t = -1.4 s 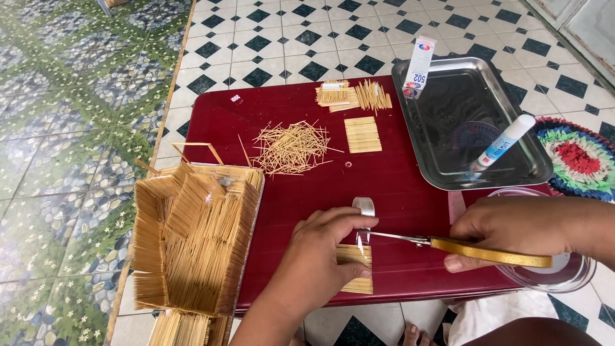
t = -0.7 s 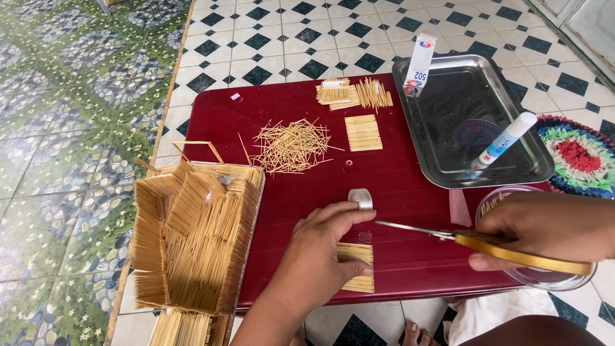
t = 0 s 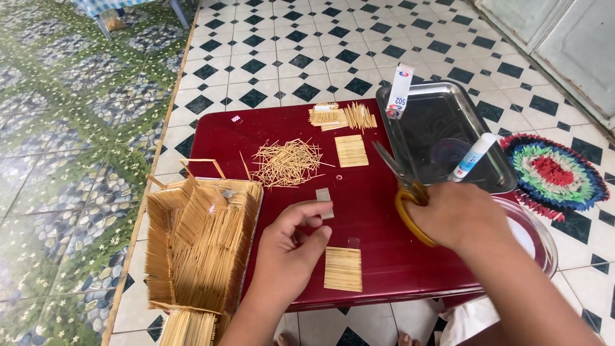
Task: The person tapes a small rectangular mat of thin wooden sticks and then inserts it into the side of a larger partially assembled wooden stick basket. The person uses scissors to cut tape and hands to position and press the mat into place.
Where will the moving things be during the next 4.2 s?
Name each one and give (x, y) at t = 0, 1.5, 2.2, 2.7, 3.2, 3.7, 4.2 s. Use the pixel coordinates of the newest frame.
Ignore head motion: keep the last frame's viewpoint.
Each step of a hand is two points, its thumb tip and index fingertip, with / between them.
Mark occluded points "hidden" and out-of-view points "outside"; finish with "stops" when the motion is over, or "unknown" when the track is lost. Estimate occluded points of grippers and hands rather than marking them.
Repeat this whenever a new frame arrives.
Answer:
yellow-handled scissors: (407, 187) (416, 167) stops
roll of clear tape: (325, 203) (344, 218) (335, 218) (333, 226) (331, 228) stops
left hand: (327, 231)/(334, 209) (339, 239)/(340, 213) (338, 229)/(332, 201) (330, 222)/(330, 205) stops
right hand: (403, 196)/(430, 227) (348, 217)/(338, 210) (346, 230)/(341, 210) (340, 254)/(343, 220) (336, 256)/(340, 216) (332, 252)/(341, 230) (343, 242)/(341, 232)

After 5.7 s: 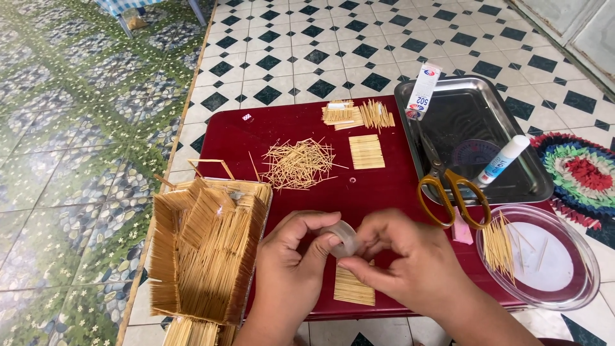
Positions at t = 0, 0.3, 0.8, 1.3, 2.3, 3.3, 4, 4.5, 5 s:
roll of clear tape: (340, 238) (340, 239) (341, 238) (342, 237) (339, 239) (346, 247) (349, 251) stops
left hand: (335, 234)/(337, 217) (334, 233)/(336, 218) (335, 232)/(336, 219) (336, 234)/(335, 219) (336, 235)/(335, 221) (341, 239)/(347, 226) (344, 243)/(350, 230) stops
right hand: (345, 267)/(357, 241) (346, 266)/(357, 233) (343, 263)/(353, 234) (343, 263)/(354, 231) (342, 262)/(359, 258) (365, 251)/(363, 243) (374, 252)/(378, 254) (368, 253)/(369, 253) (373, 256)/(383, 259)

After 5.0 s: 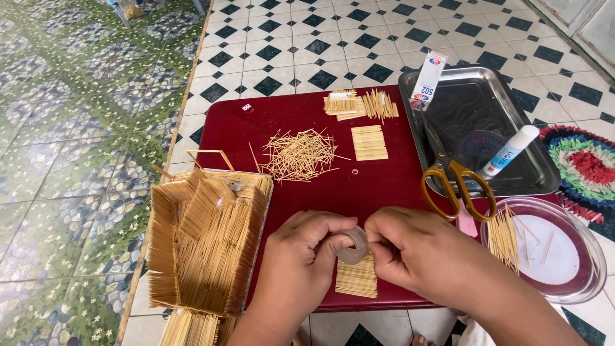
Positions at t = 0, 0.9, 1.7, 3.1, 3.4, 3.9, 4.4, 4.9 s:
roll of clear tape: (352, 244) (348, 238) (351, 240) (365, 218) (362, 222) (355, 226) (356, 221) (355, 226)
left hand: (348, 236)/(353, 223) (342, 233)/(345, 221) (362, 249)/(360, 243) (349, 243)/(349, 252) (348, 248)/(350, 253) (344, 245)/(341, 259) (348, 260)/(342, 278) (346, 257)/(337, 277)
right hand: (376, 248)/(386, 251) (367, 233)/(369, 232) (361, 234)/(359, 208) (359, 230)/(354, 205) (357, 234)/(352, 210) (348, 242)/(349, 217) (354, 237)/(346, 209) (352, 234)/(347, 216)

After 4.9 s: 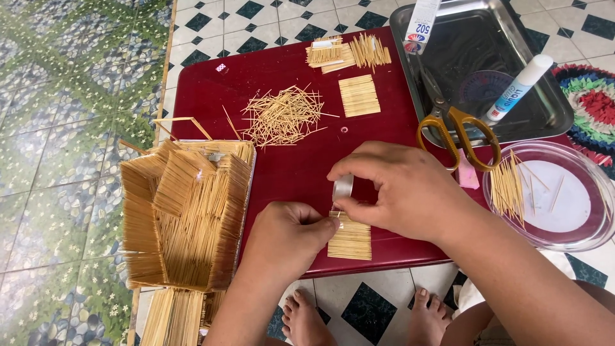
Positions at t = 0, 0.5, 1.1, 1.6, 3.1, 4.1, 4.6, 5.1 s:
roll of clear tape: (342, 188) (343, 186) (342, 189) (342, 191) (346, 185) (356, 180) (360, 179) (362, 180)
small rectangular mat of wooden sticks: (350, 236) (350, 236) (350, 236) (350, 236) (351, 232) (359, 231) stops
left hand: (335, 222)/(326, 244) (336, 226)/(321, 252) (338, 227)/(322, 256) (337, 227)/(315, 254) (344, 216)/(323, 218) (349, 218)/(351, 208) (355, 226)/(352, 210) (354, 226)/(352, 209)
right hand: (340, 197)/(333, 178) (340, 194)/(331, 173) (340, 197)/(330, 174) (340, 199)/(331, 175) (342, 193)/(337, 172) (351, 190)/(350, 167) (352, 190)/(355, 167) (354, 190)/(359, 169)

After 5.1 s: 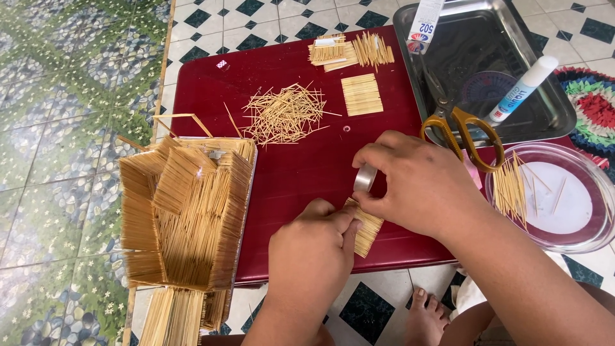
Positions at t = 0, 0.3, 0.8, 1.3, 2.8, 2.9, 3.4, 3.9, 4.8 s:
roll of clear tape: (364, 179) (365, 178) (366, 177) (366, 175) (368, 164) (366, 164) (359, 163) (359, 160) (366, 165)
left hand: (356, 224)/(353, 208) (357, 227)/(352, 208) (349, 236)/(346, 215) (355, 224)/(354, 204) (361, 231)/(349, 207) (360, 231)/(349, 208) (366, 221)/(350, 223) (362, 220)/(361, 182) (368, 220)/(370, 180)
right hand: (356, 189)/(361, 168) (358, 189)/(361, 166) (359, 190)/(364, 169) (358, 188)/(363, 164) (362, 175)/(358, 153) (361, 175)/(356, 152) (355, 174)/(348, 150) (366, 173)/(357, 152) (448, 148)/(480, 160)

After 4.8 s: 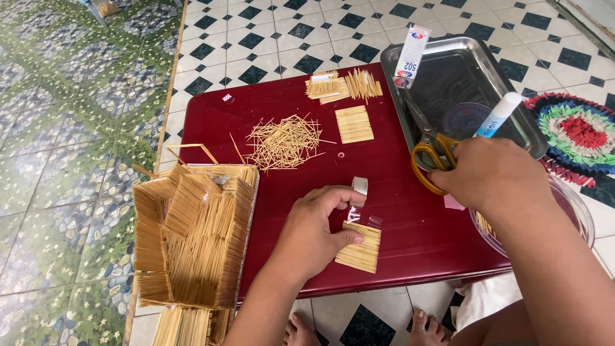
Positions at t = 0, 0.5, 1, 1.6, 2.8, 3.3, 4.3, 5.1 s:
yellow-handled scissors: (432, 140) (472, 220) (450, 229) (424, 228) (460, 197) (439, 141) stops
roll of clear tape: (358, 189) (358, 190) (358, 190) (359, 190) (354, 177) (363, 182) (336, 185) (336, 185)
small rectangular mat of wooden sticks: (358, 246) (358, 247) (358, 248) (358, 248) (361, 251) (366, 250) (366, 249) (375, 249)
left hand: (362, 241)/(362, 203) (360, 240)/(360, 202) (359, 242)/(359, 202) (360, 241)/(359, 201) (363, 244)/(360, 192) (367, 244)/(370, 196) (352, 234)/(348, 221) (356, 234)/(353, 223)
right hand: (431, 173)/(462, 184) (492, 248)/(502, 252) (464, 251)/(462, 263) (436, 243)/(446, 265) (473, 224)/(470, 227) (457, 148)/(470, 156) (402, 235)/(401, 241) (397, 238)/(398, 229)

